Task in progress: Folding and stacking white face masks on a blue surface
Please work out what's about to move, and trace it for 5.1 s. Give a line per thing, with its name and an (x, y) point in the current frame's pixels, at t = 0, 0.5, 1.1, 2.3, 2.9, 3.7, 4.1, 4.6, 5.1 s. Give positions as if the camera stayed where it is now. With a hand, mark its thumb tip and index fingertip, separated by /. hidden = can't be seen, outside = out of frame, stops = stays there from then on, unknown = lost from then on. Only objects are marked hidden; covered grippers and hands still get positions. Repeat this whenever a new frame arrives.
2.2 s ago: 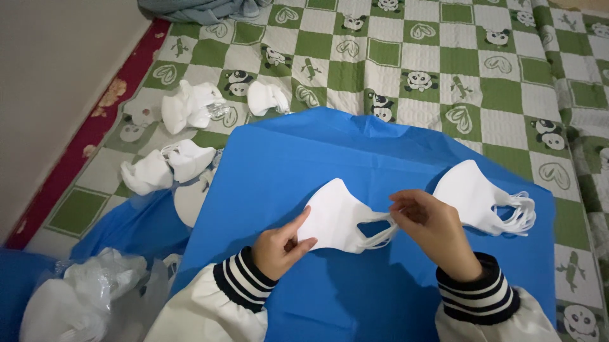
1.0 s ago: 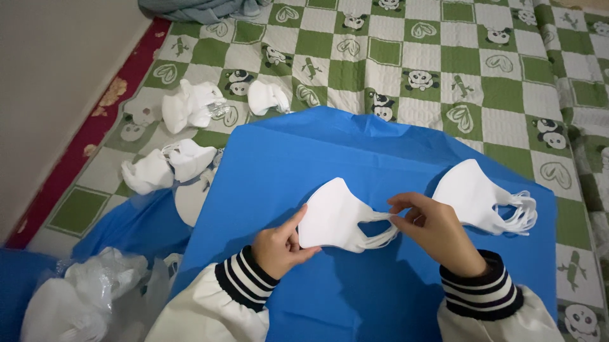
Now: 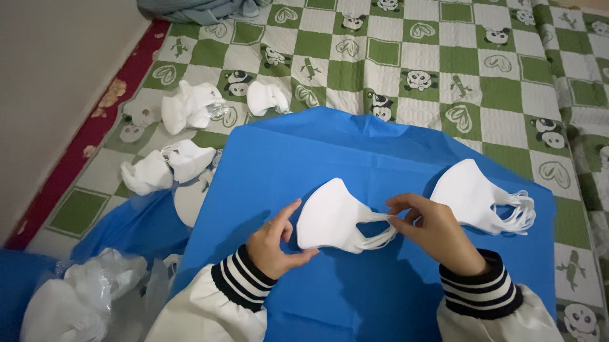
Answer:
white face mask: (468, 195) (468, 195) (466, 194) (472, 190) (480, 186) (401, 218) (353, 246) (334, 211) (335, 214)
left hand: (315, 251)/(296, 201) (315, 253)/(299, 201) (316, 250)/(302, 204) (316, 249)/(302, 205) (316, 248)/(303, 205) (308, 243)/(308, 216) (317, 261)/(315, 250) (296, 230)/(293, 233) (301, 226)/(297, 234)
right hand: (393, 221)/(388, 205) (400, 215)/(392, 199) (498, 185)/(506, 170) (493, 179)/(503, 174) (511, 172)/(511, 176) (437, 218)/(432, 211) (378, 243)/(371, 232) (388, 224)/(384, 195) (392, 216)/(390, 200)

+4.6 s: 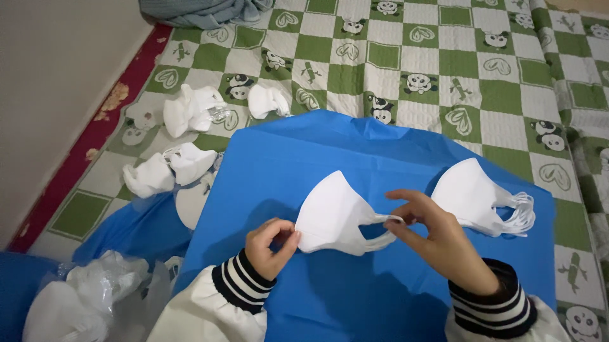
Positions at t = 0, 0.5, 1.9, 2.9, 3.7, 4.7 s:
left hand: (297, 232)/(294, 236) (302, 229)/(298, 236) (305, 232)/(297, 240) (314, 240)/(297, 203) (315, 243)/(305, 225) (319, 253)/(300, 225)
right hand: (388, 226)/(384, 197) (393, 218)/(391, 203) (469, 197)/(487, 173) (466, 198)/(486, 176) (466, 198)/(486, 176) (478, 190)/(496, 175)

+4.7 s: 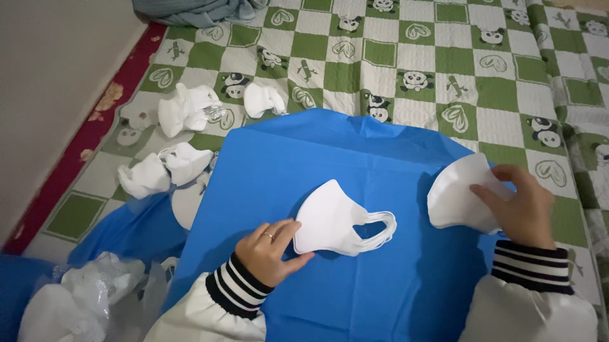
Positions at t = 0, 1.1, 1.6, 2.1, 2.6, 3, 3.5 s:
white face mask: (463, 192) (397, 256) (348, 262) (329, 216) stops
left hand: (316, 253)/(297, 225) (312, 261)/(312, 235) (318, 269)/(310, 267) (302, 228)/(297, 226) (300, 226)/(297, 215) (306, 237)/(302, 209) (312, 248)/(300, 207)
right hand: (475, 187)/(493, 173) (432, 257)/(423, 243) (375, 265)/(366, 244) (400, 227)/(391, 199) (395, 228)/(390, 203) (392, 230)/(387, 203) (392, 231)/(387, 206)

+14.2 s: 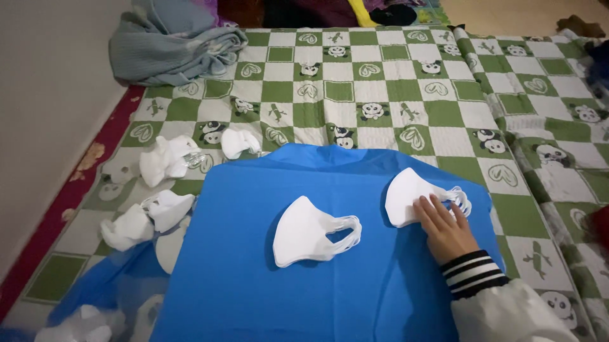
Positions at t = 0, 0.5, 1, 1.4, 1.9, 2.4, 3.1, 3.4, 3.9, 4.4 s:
white face mask: (412, 197) (421, 201) (400, 267) (390, 299) (310, 233) (306, 228) (304, 232) (302, 235) (305, 235) (307, 236)
right hand: (431, 227)/(415, 204) (440, 228)/(433, 216) (422, 299)/(408, 286) (415, 319)/(436, 258) (379, 240)/(376, 206) (366, 229)/(365, 219) (357, 241)/(353, 231) (352, 245)/(346, 234) (343, 252)/(340, 243) (336, 266)/(337, 244)

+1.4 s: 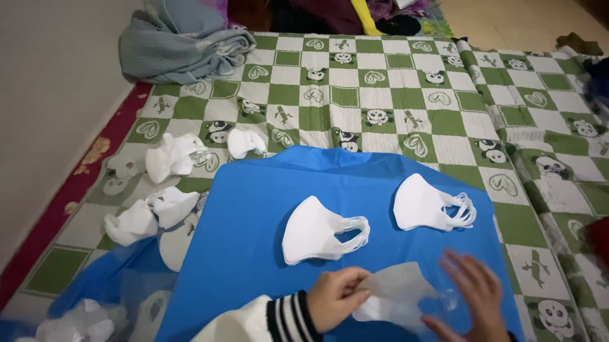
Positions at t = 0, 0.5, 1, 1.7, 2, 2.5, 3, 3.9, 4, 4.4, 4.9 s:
white face mask: (396, 294) (319, 229) (313, 225) stops
left hand: (368, 294)/(377, 283) (293, 239)/(290, 214) (291, 235)/(291, 228) (289, 234)/(289, 230) (289, 238)/(289, 235) (322, 277)/(298, 217) (321, 261)/(298, 218) (319, 260)/(296, 221) (318, 259)/(297, 221) (319, 258)/(298, 221) (308, 260)/(297, 223)
right hand: (419, 315)/(441, 256) (386, 237)/(383, 205) (373, 228)/(372, 218) (364, 239)/(361, 229) (360, 242)/(354, 231) (350, 249)/(347, 240) (343, 262)/(344, 240) (341, 259)/(345, 240) (339, 261)/(345, 235) (339, 255)/(344, 236) (350, 248)/(347, 238)

